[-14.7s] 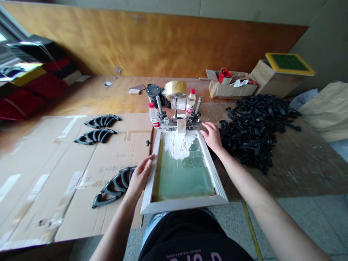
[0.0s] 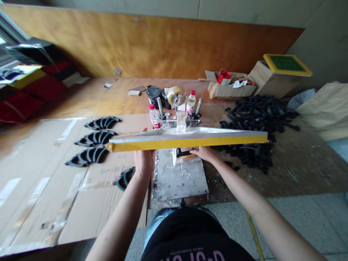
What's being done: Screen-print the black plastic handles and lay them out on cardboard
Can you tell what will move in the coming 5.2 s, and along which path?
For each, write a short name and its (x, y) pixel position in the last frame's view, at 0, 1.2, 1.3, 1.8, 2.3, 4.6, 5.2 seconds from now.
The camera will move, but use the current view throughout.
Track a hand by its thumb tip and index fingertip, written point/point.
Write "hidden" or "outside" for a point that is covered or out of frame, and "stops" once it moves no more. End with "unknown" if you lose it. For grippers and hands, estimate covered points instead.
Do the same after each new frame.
screen-printing frame with yellow taped edge: (185, 138) (186, 135) (186, 135) (184, 169) (184, 164) (193, 129) (193, 129)
small wooden squeegee: (181, 120) (181, 120) (181, 120) (181, 120) (183, 149) (181, 120) (181, 120)
nested row of black plastic handles: (126, 178) (126, 178) (126, 178) (126, 178) (126, 178) (104, 178) (106, 174)
curved black plastic handle: (184, 152) (120, 189) (120, 189) (120, 189) (120, 189) hidden hidden
curved black plastic handle: hidden (192, 149) (184, 152) hidden hidden (99, 191) (93, 188)
left hand: (147, 137)/(151, 133) (130, 158)/(132, 163) (134, 147)/(138, 151) (152, 157)/(156, 155) (160, 165)/(157, 160) (101, 191)/(107, 199) (106, 184)/(108, 184)
right hand: (194, 147)/(194, 144) (195, 152)/(195, 150) (187, 155)/(185, 153) (202, 136)/(199, 133) (185, 151)/(183, 153) (118, 179)/(123, 174) (119, 175)/(125, 170)

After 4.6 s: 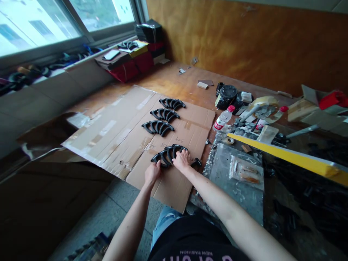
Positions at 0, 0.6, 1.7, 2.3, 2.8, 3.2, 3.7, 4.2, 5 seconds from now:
screen-printing frame with yellow taped edge: (288, 156) (288, 156) (288, 156) (288, 156) (288, 156) (288, 156) (269, 156) (249, 191) (238, 181)
small wooden squeegee: (267, 136) (267, 136) (267, 136) (267, 136) (267, 136) (267, 136) (267, 136) (267, 136) (255, 168)
nested row of black plastic handles: (170, 154) (170, 151) (153, 143) stops
curved black plastic handle: (156, 159) (154, 155) (141, 141) stops
curved black plastic handle: hidden hidden hidden hidden (283, 205) (289, 192) (247, 171) hidden hidden
left hand: (159, 161)/(160, 170) (165, 158)/(164, 158) (151, 147)/(149, 145) (159, 156)/(156, 150) (203, 165)/(196, 156) (210, 170)/(203, 161) (247, 140)/(244, 139) (236, 169)/(229, 165) (224, 174)/(216, 164)
right hand: (174, 159)/(177, 157) (175, 156)/(179, 154) (153, 159)/(157, 150) (263, 181)/(260, 176) (282, 212)/(287, 206) (283, 191)/(285, 187) (246, 176)/(244, 170) (294, 173)/(290, 166) (257, 176)/(254, 177)

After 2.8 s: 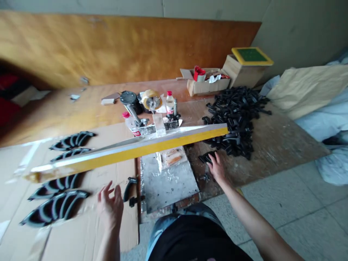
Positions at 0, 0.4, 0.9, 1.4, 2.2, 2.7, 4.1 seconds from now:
screen-printing frame with yellow taped edge: (147, 147) (147, 147) (155, 142) (167, 175) (168, 169) (168, 174) (169, 137)
small wooden squeegee: (159, 124) (159, 124) (159, 124) (159, 124) (165, 152) (162, 130) (160, 122)
curved black plastic handle: (207, 157) (199, 148) (166, 157) hidden hidden hidden (118, 189)
left hand: (119, 186)/(112, 181) (125, 186)/(119, 182) (99, 150)/(112, 147) (128, 174)/(136, 169) (142, 178)/(140, 171) (126, 172)/(134, 168) (119, 192)/(117, 200)
right hand: (208, 163)/(209, 156) (196, 151)/(196, 147) (168, 161)/(165, 157) (189, 136)/(187, 133) (168, 158)/(167, 160) (166, 129)/(163, 120) (176, 154)/(177, 156)

